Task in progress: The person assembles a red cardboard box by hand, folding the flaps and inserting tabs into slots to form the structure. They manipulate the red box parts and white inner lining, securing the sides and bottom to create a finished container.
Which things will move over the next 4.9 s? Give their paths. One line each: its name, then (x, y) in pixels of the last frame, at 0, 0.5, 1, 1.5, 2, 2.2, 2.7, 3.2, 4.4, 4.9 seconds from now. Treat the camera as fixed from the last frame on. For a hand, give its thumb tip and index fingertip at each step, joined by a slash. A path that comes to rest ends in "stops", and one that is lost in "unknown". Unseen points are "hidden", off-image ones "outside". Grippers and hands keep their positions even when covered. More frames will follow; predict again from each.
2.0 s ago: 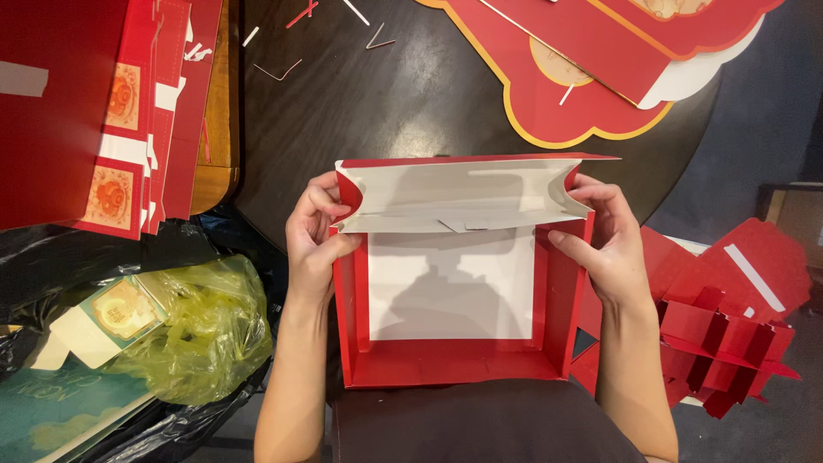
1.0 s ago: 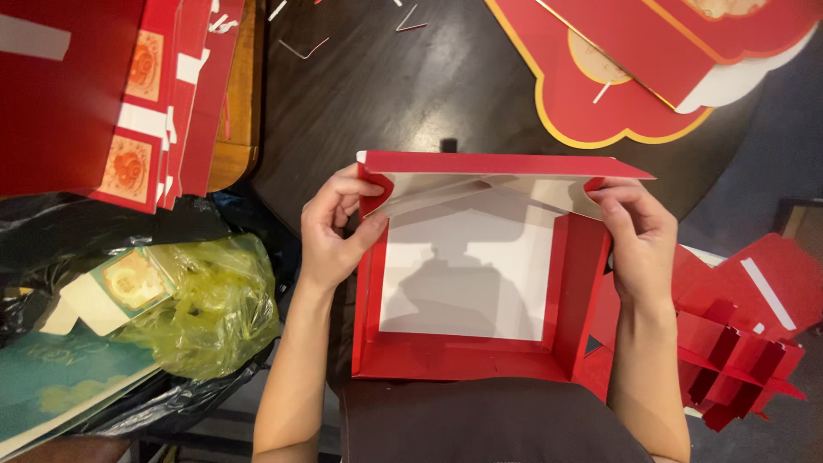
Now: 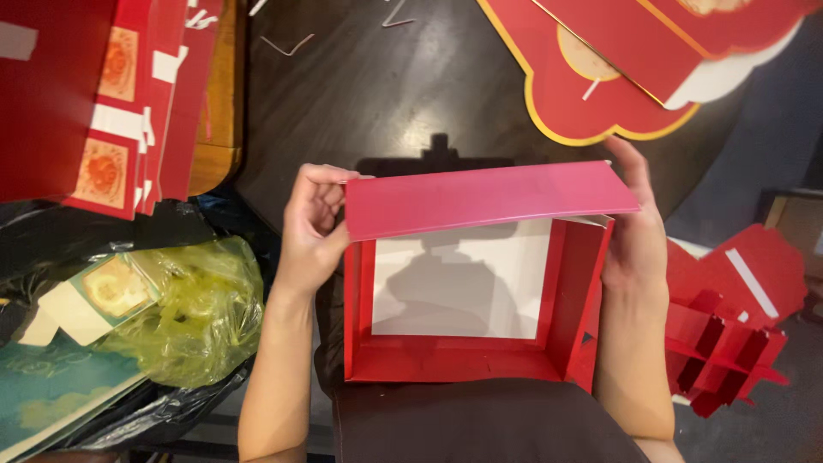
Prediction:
red cardboard box with white bottom: (473, 277) (472, 285) (477, 284) (491, 278) (484, 288) (481, 289) (472, 293) (469, 283) (461, 286) (461, 282)
left hand: (372, 216)/(351, 181) (389, 226)/(383, 175) (341, 223)/(350, 201) (369, 239)/(367, 213) (374, 223)/(403, 202) (377, 225)/(402, 198) (395, 222)/(394, 202) (401, 216)/(412, 184) (410, 220)/(434, 191) (427, 226)/(450, 189)
right hand: (600, 188)/(606, 154) (589, 202)/(585, 188) (608, 248)/(592, 201) (609, 262)/(606, 212) (601, 236)/(579, 217) (612, 255)/(582, 215) (595, 289)/(574, 204) (546, 211)/(547, 182) (543, 214)/(534, 196) (512, 234)/(479, 187)

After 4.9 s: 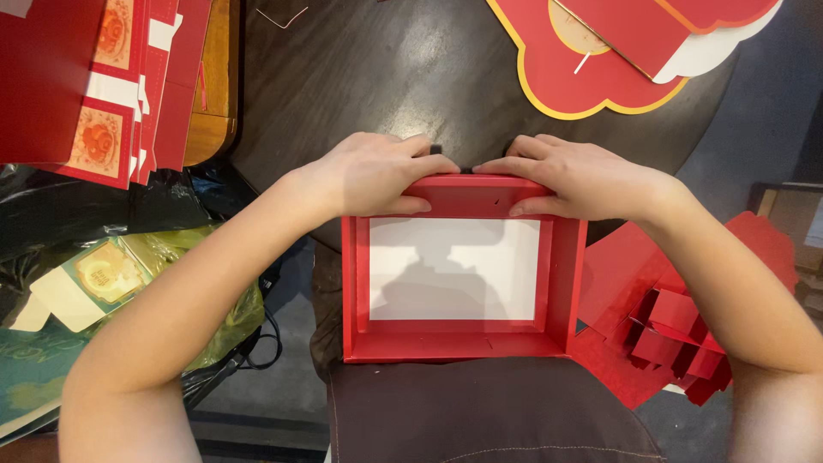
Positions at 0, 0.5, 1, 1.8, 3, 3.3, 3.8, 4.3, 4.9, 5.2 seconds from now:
red cardboard box with white bottom: (460, 268) (461, 267) (459, 265) (461, 266) (457, 268) (456, 264) (457, 266) (443, 179) (456, 159) (461, 165)
left hand: (426, 211)/(450, 173) (421, 193)/(429, 174) (411, 181)/(428, 166) (410, 196)/(405, 171) (417, 189)/(418, 174) (382, 183)/(391, 167) (420, 193)/(413, 154) (374, 188)/(353, 122) (399, 278)/(402, 268) (396, 275)/(406, 257)
right hand: (512, 219)/(480, 171) (508, 204)/(507, 174) (516, 197)/(504, 172) (524, 205)/(479, 167) (534, 199)/(512, 163) (559, 193)/(538, 169) (519, 199)/(506, 138) (549, 189)/(547, 113) (496, 298)/(500, 237) (508, 302)/(494, 239)

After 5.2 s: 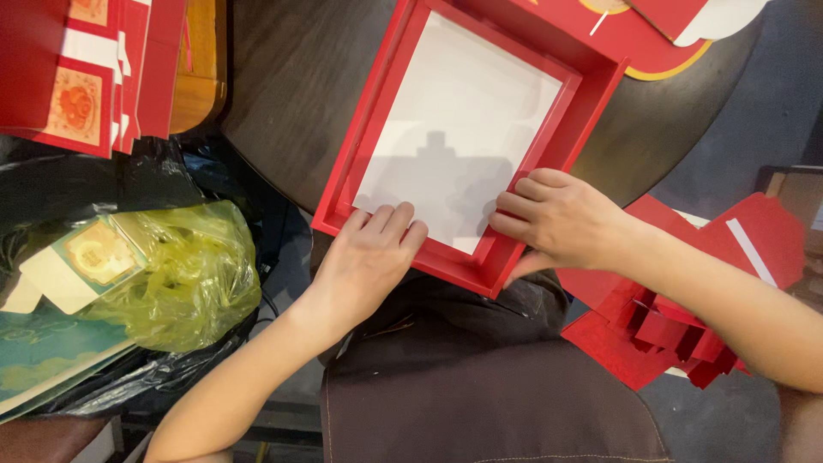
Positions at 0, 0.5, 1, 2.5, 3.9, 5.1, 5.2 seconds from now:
red cardboard box with white bottom: (465, 135) (472, 145) (471, 143) (475, 138) (429, 147) (444, 151) (444, 152)
left hand: (395, 252)/(406, 233) (386, 252)/(380, 216) (455, 279)/(457, 252) (440, 281)/(444, 274) (473, 266)/(476, 259) (473, 267)/(487, 256) (475, 268)/(484, 259)
right hand: (513, 282)/(499, 216) (519, 283)/(482, 219) (525, 274)/(475, 236) (577, 186)/(563, 158) (548, 214)/(509, 192) (554, 243)/(508, 228) (554, 243)/(508, 228)

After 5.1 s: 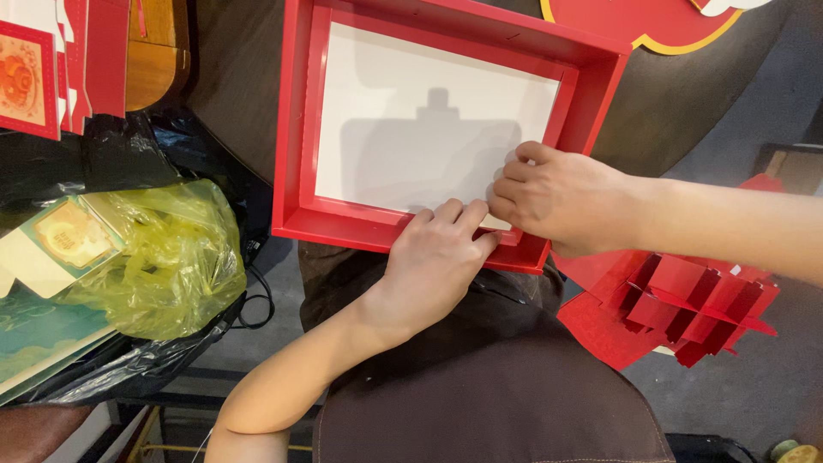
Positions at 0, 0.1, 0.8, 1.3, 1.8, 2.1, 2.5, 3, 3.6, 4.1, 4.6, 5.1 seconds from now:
red cardboard box with white bottom: (440, 126) (441, 127) (444, 131) (446, 131) (446, 130) (418, 129) (435, 119) (486, 59) (488, 59) (521, 24) (538, 18) outside
left hand: (468, 254)/(484, 242) (471, 255)/(480, 245) (476, 262)/(476, 258) (475, 259)/(484, 246) (531, 265)/(498, 226) (341, 244)/(294, 222) (336, 267)/(285, 199) (420, 208)/(400, 178) (432, 199)/(402, 168) (460, 157)/(373, 68) (456, 74)/(389, 3) (87, 52)/(59, 36)
right hand: (555, 229)/(507, 212) (555, 229)/(506, 212) (536, 234)/(517, 233) (539, 233)/(515, 238) (525, 269)/(581, 186) (556, 249)/(596, 186) (558, 242)/(606, 176) (548, 220)/(619, 160) (519, 239)/(572, 172) (558, 208)/(635, 144) (586, 172)/(690, 124) (435, 168)/(449, 104)

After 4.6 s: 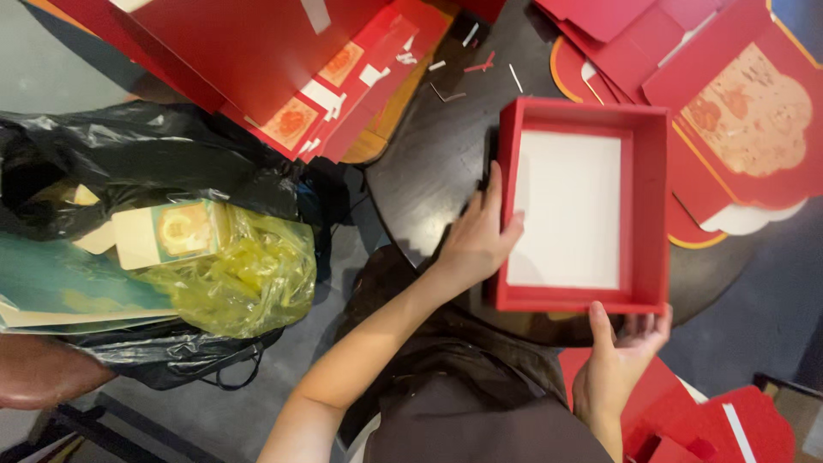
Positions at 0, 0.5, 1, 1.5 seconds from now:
red cardboard box with white bottom: (579, 207) (553, 189) stops
left hand: (521, 221)/(488, 169) (302, 135)/(292, 124) (314, 129)/(320, 108) (276, 164)/(298, 121)
right hand: (594, 311)/(667, 301) (508, 271)/(542, 237) (353, 130)/(331, 91) (334, 134)/(327, 98)

